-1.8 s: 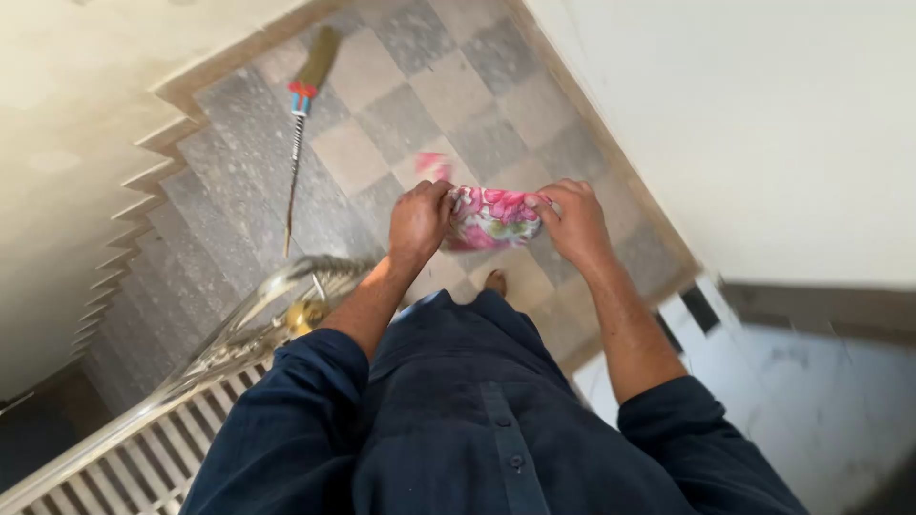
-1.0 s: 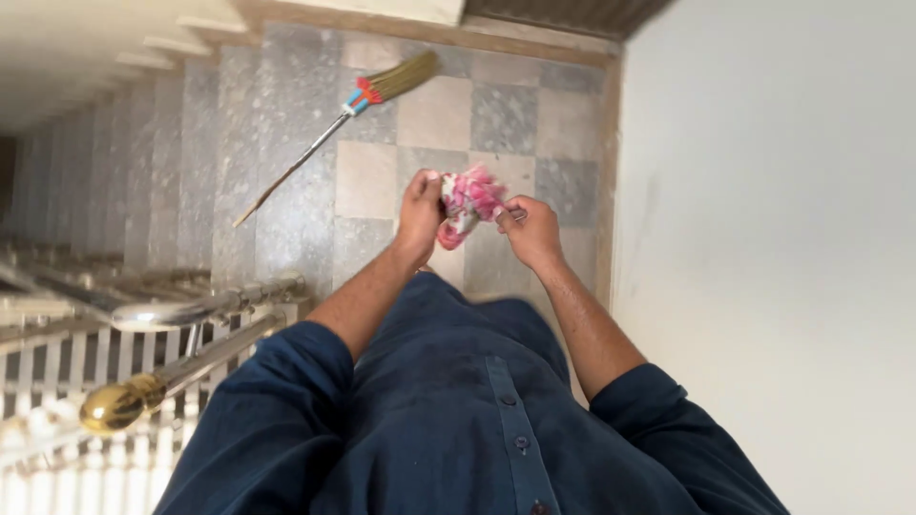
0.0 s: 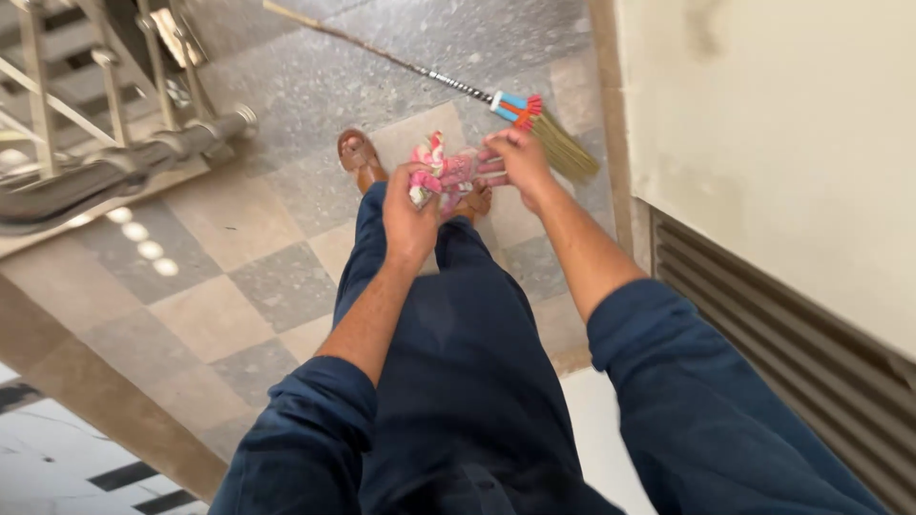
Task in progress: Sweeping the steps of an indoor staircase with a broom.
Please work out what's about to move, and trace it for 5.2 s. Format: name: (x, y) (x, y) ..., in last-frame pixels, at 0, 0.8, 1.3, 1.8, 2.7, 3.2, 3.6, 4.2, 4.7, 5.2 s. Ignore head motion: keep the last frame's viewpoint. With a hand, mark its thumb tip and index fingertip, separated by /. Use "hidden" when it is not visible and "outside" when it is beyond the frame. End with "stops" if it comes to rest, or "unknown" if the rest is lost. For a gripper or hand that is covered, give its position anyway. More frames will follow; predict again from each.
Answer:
pink floral cloth: (444, 175) (393, 152) (357, 142) (4, 222) outside outside outside outside stops
grass broom with wooden handle and red-blue collar: (447, 80) (500, 109) (496, 81) (319, 12) outside (222, 17) (232, 58) outside outside outside
left hand: (436, 193)/(425, 170) (396, 137)/(369, 129) (323, 147)/(295, 119) outside outside outside outside outside (13, 187)/outside outside
right hand: (487, 142)/(480, 145) (463, 91)/(467, 97) (496, 69)/(505, 69) (328, 34)/(331, 40) outside (236, 25)/(242, 45) (277, 67)/(286, 60) outside outside outside

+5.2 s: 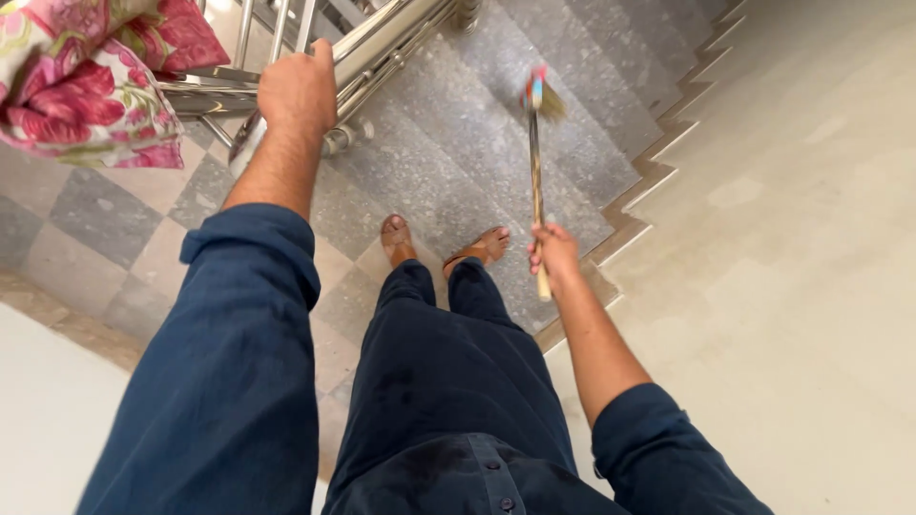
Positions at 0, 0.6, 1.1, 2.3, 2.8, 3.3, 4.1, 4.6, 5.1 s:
grass broom with wooden handle and red-blue collar: (534, 150) (582, 244) (510, 108) (585, 82) (488, 148) (430, 171) (515, 258) (554, 227) (550, 143)
left hand: (313, 92)/(310, 45) (327, 102)/(322, 53) (328, 99)/(320, 52) (330, 113)/(312, 99) (365, 96)/(363, 90) (497, 193)/(489, 190) (590, 176)/(585, 177) (609, 174)/(603, 175) (608, 146)/(600, 145)
right hand: (532, 227)/(533, 228) (568, 243)/(572, 253) (542, 212)/(540, 207) (709, 131)/(693, 118) (656, 89)/(616, 78) (512, 120)/(485, 117) (525, 171)/(505, 191) (594, 121)/(568, 141) (656, 57)/(624, 56)

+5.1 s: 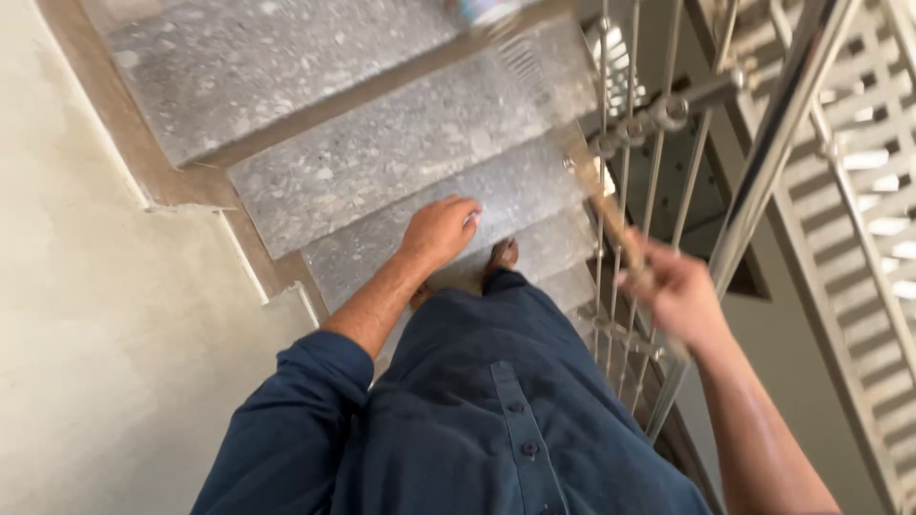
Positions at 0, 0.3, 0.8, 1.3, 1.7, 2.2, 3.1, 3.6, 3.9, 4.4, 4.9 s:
grass broom with wooden handle and red-blue collar: (541, 94) (507, 149) (565, 148) (521, 183) (389, 234) (360, 243) (395, 162) (473, 194) (490, 185) (603, 233) (507, 273)
left hand: (476, 220)/(477, 211) (478, 247)/(480, 239) (464, 257)/(466, 250) (462, 261)/(464, 254) (485, 276)/(493, 276) unknown
right hand: (620, 281)/(627, 239) (601, 328)/(603, 277) (567, 273)/(579, 243) (603, 353)/(599, 313) (521, 349)/(514, 320) (502, 316)/(481, 282) (565, 197)/(530, 175) (655, 257)/(620, 224) (600, 316)/(586, 276) (613, 355)/(621, 341) (571, 357)/(571, 343)

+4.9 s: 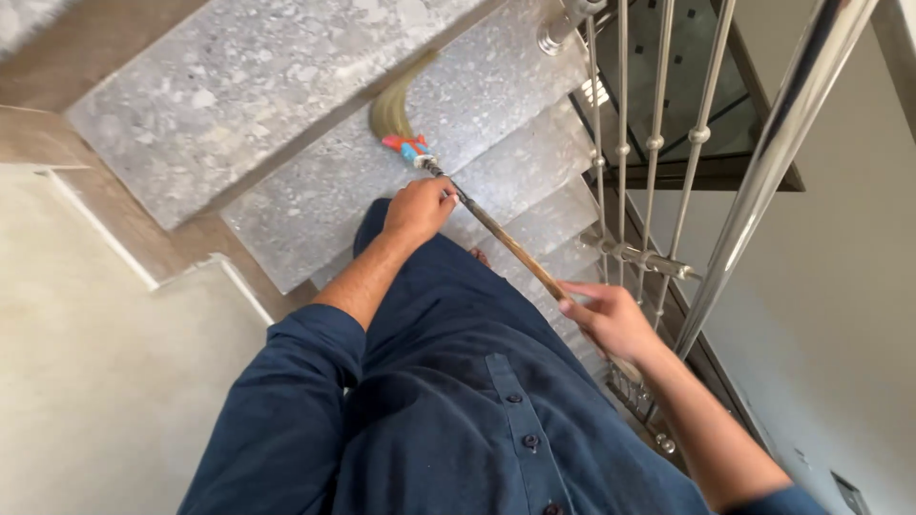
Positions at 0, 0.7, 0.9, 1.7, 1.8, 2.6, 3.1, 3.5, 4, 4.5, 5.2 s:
grass broom with wooden handle and red-blue collar: (458, 193) (494, 246) (574, 168) (317, 266) (295, 281) (346, 373) (447, 276) (585, 256) (568, 210) (597, 236) (616, 245)
left hand: (458, 200)/(454, 197) (516, 232)/(512, 228) (508, 243)/(506, 234) (367, 305)/(367, 264) (357, 306)/(355, 267) (370, 340)/(381, 327) (401, 319)/(415, 308) (451, 305)/(466, 297) (456, 312)/(470, 302) (483, 292)/(494, 287) (482, 301)/(494, 297)
right hand: (567, 302)/(565, 281) (619, 365)/(605, 339) (635, 304)/(631, 277) (465, 324)/(459, 294) (439, 329)/(436, 302) (509, 392)/(493, 363) (563, 393)/(555, 374) (611, 405)/(618, 382) (568, 288)/(573, 281) (639, 355)/(638, 339) (650, 350)/(648, 338)

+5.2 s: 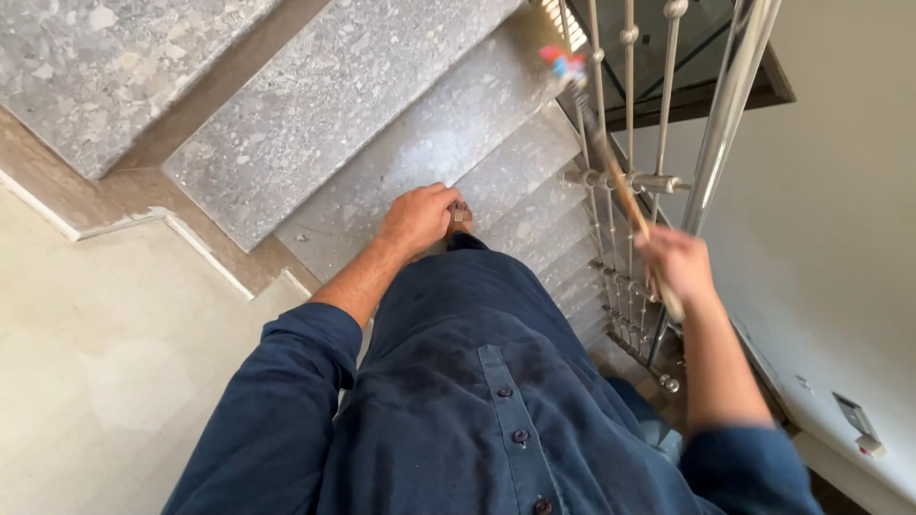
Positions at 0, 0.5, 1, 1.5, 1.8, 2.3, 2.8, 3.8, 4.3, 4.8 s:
grass broom with wooden handle and red-blue collar: (591, 129) (510, 214) (468, 225) (581, 112) (444, 158) (547, 56) (381, 248) (343, 200) (461, 192) (403, 179)
left hand: (444, 208)/(459, 203) (432, 223)/(447, 216) (406, 230)/(423, 222) (384, 246)/(402, 236) (368, 254)/(384, 245) (355, 256)/(370, 245) (371, 248)/(386, 239) (374, 210)/(361, 188) (464, 243)/(455, 236) (419, 203)/(418, 171)
right hand: (638, 242)/(635, 231) (597, 319)/(595, 305) (533, 300)/(531, 289) (686, 319)/(690, 292) (545, 275)/(542, 255) (655, 247)/(661, 215) (594, 369)/(576, 334) (545, 244)/(520, 215) (673, 184)/(647, 164) (542, 203)/(521, 184)

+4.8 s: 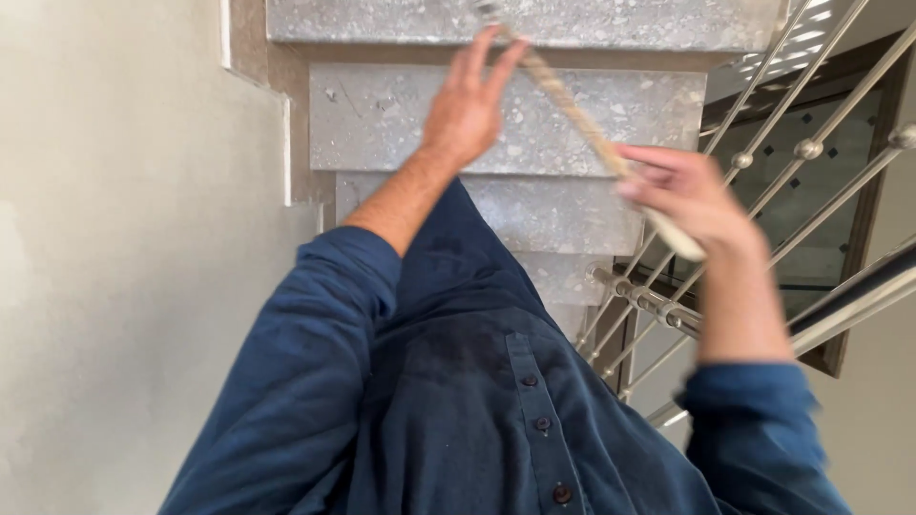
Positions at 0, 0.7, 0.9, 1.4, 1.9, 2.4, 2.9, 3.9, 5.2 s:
grass broom with wooden handle and red-blue collar: (504, 31) (523, 63) (459, 132) (529, 210) (667, 230) (422, 191) (551, 216) (369, 244) (403, 255)
left hand: (488, 97)/(524, 47) (524, 122)/(534, 82) (491, 159)/(515, 111) (536, 237)/(568, 241) (551, 310)/(597, 316) (452, 250)/(479, 245) (469, 266)/(499, 252) (431, 223)/(458, 214) (421, 229)/(444, 217)
right hand: (628, 198)/(620, 162) (664, 256)/(655, 215) (626, 265)/(608, 235) (667, 469)/(661, 406) (575, 384)/(606, 367) (437, 324)/(453, 294) (534, 355)/(550, 327) (496, 325)/(479, 293) (558, 346)/(533, 311)

